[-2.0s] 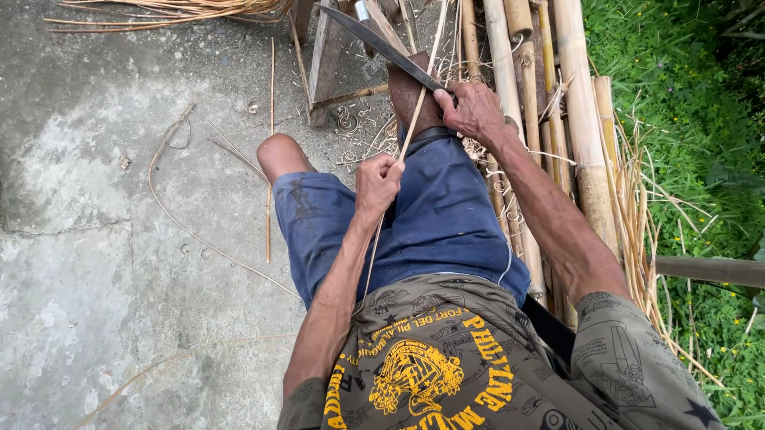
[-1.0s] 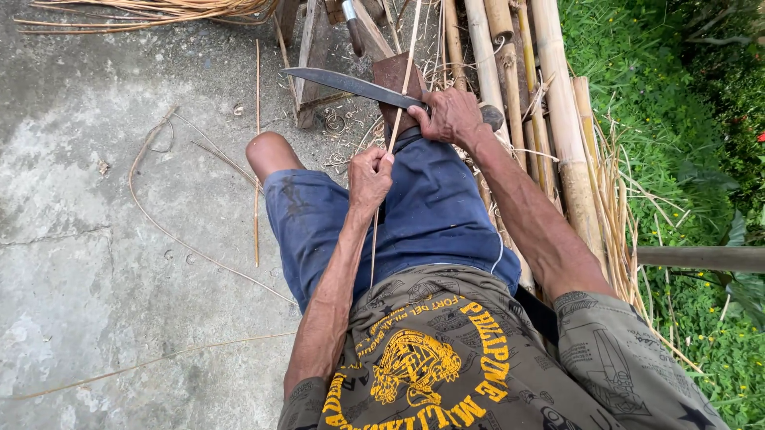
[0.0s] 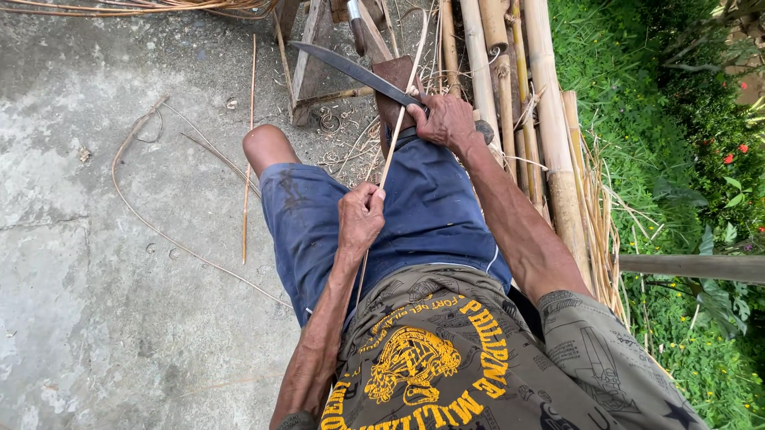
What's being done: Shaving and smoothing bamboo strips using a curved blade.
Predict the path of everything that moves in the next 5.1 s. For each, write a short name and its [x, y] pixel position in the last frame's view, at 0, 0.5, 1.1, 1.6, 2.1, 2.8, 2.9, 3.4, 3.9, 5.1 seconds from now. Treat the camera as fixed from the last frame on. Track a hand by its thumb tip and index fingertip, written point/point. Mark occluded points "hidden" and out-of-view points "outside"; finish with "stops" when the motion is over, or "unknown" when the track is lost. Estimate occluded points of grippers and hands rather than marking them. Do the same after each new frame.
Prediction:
curved machete: [373, 80] [446, 47] [464, 47] [479, 89] [471, 79] [382, 66] [382, 61] [381, 55] [380, 56] [372, 67]
long thin bamboo strip: [379, 193] [352, 249] [388, 133] [393, 99] [382, 90] [386, 168] [379, 203] [339, 214] [375, 228] [379, 157]
left hand: [382, 189]/[381, 196] [353, 244]/[354, 252] [390, 121]/[390, 131] [399, 97]/[398, 100] [388, 81]/[388, 93] [386, 155]/[394, 167] [379, 191]/[388, 202] [347, 214]/[351, 220] [374, 226]/[373, 223] [381, 151]/[379, 163]
right hand: [409, 110]/[420, 107] [457, 93]/[460, 109] [468, 87]/[456, 113] [480, 110]/[464, 132] [470, 116]/[457, 138] [422, 104]/[436, 107] [424, 102]/[435, 103] [423, 98]/[434, 105] [422, 100]/[432, 107] [417, 100]/[434, 105]

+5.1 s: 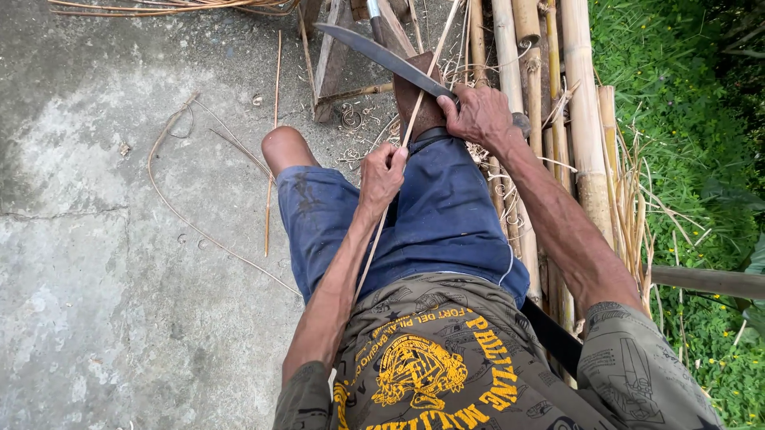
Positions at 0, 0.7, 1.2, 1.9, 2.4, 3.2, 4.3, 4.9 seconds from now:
curved machete: [397, 64] [397, 86] [397, 85] [396, 77] [396, 75] [457, 44] [402, 85] [403, 67]
long thin bamboo strip: [400, 155] [415, 138] [411, 148] [399, 183] [385, 210] [408, 152] [413, 149] [406, 178]
left hand: [403, 149]/[401, 161] [418, 131]/[417, 138] [414, 143]/[413, 151] [401, 178]/[401, 183] [387, 206]/[389, 213] [410, 148]/[408, 157] [418, 142]/[421, 153] [411, 173]/[413, 181]
right hand: [442, 98]/[460, 103] [436, 109]/[456, 110] [434, 109]/[452, 106] [435, 104]/[449, 104] [435, 103]/[448, 102] [474, 76]/[476, 97] [443, 105]/[462, 107] [447, 98]/[460, 98]

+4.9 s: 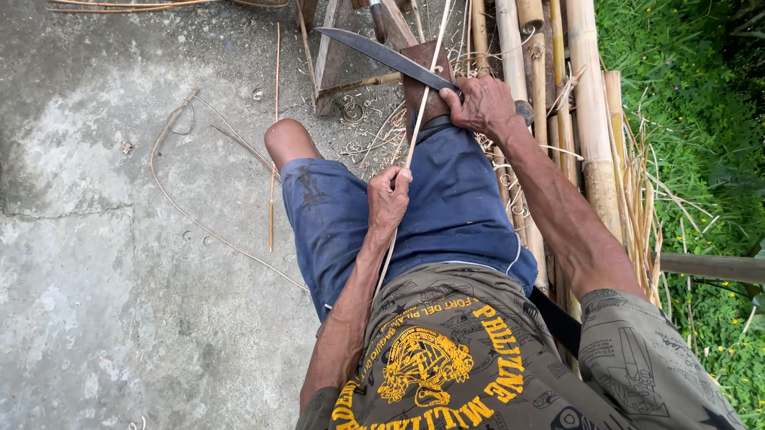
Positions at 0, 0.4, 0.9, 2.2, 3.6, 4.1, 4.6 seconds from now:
curved machete: [399, 62] [401, 88] [402, 76] [411, 54] [407, 43] stops
long thin bamboo strip: [404, 176] [415, 158] [406, 181] [384, 242] [399, 183] [400, 172] [416, 149]
left hand: [408, 170]/[411, 178] [418, 153]/[420, 163] [410, 178]/[413, 190] [385, 238]/[387, 244] [402, 178]/[404, 184] [405, 173]/[413, 162] [419, 149]/[425, 137]

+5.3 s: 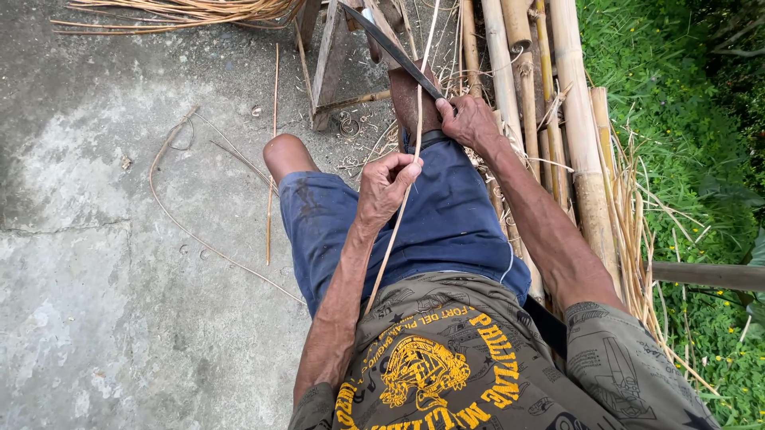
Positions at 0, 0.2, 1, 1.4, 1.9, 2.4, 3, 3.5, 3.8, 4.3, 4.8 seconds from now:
curved machete: [400, 59] [399, 61] [386, 93] [387, 92] [386, 93] [385, 91] [382, 93] [382, 89] [392, 80] [393, 96] [390, 85]
long thin bamboo strip: [415, 165] [414, 160] [412, 116] [409, 122] [405, 144] [397, 166] [389, 196] [388, 213] [382, 248] [376, 236] [377, 240]
left hand: [419, 164]/[421, 162] [419, 161]/[419, 164] [413, 113]/[417, 121] [413, 119]/[411, 126] [407, 138]/[407, 146] [400, 163]/[399, 170] [392, 191]/[395, 200] [390, 212]/[393, 220] [384, 245]/[386, 254] [379, 235]/[382, 244] [381, 239]/[381, 249]
right hand: [438, 101]/[447, 110] [437, 103]/[445, 111] [425, 110]/[447, 111] [426, 111]/[443, 110] [424, 113]/[443, 113] [423, 112]/[439, 110] [421, 113]/[436, 112] [419, 110]/[434, 111] [427, 109]/[433, 105] [432, 117]/[446, 110] [425, 108]/[446, 110]

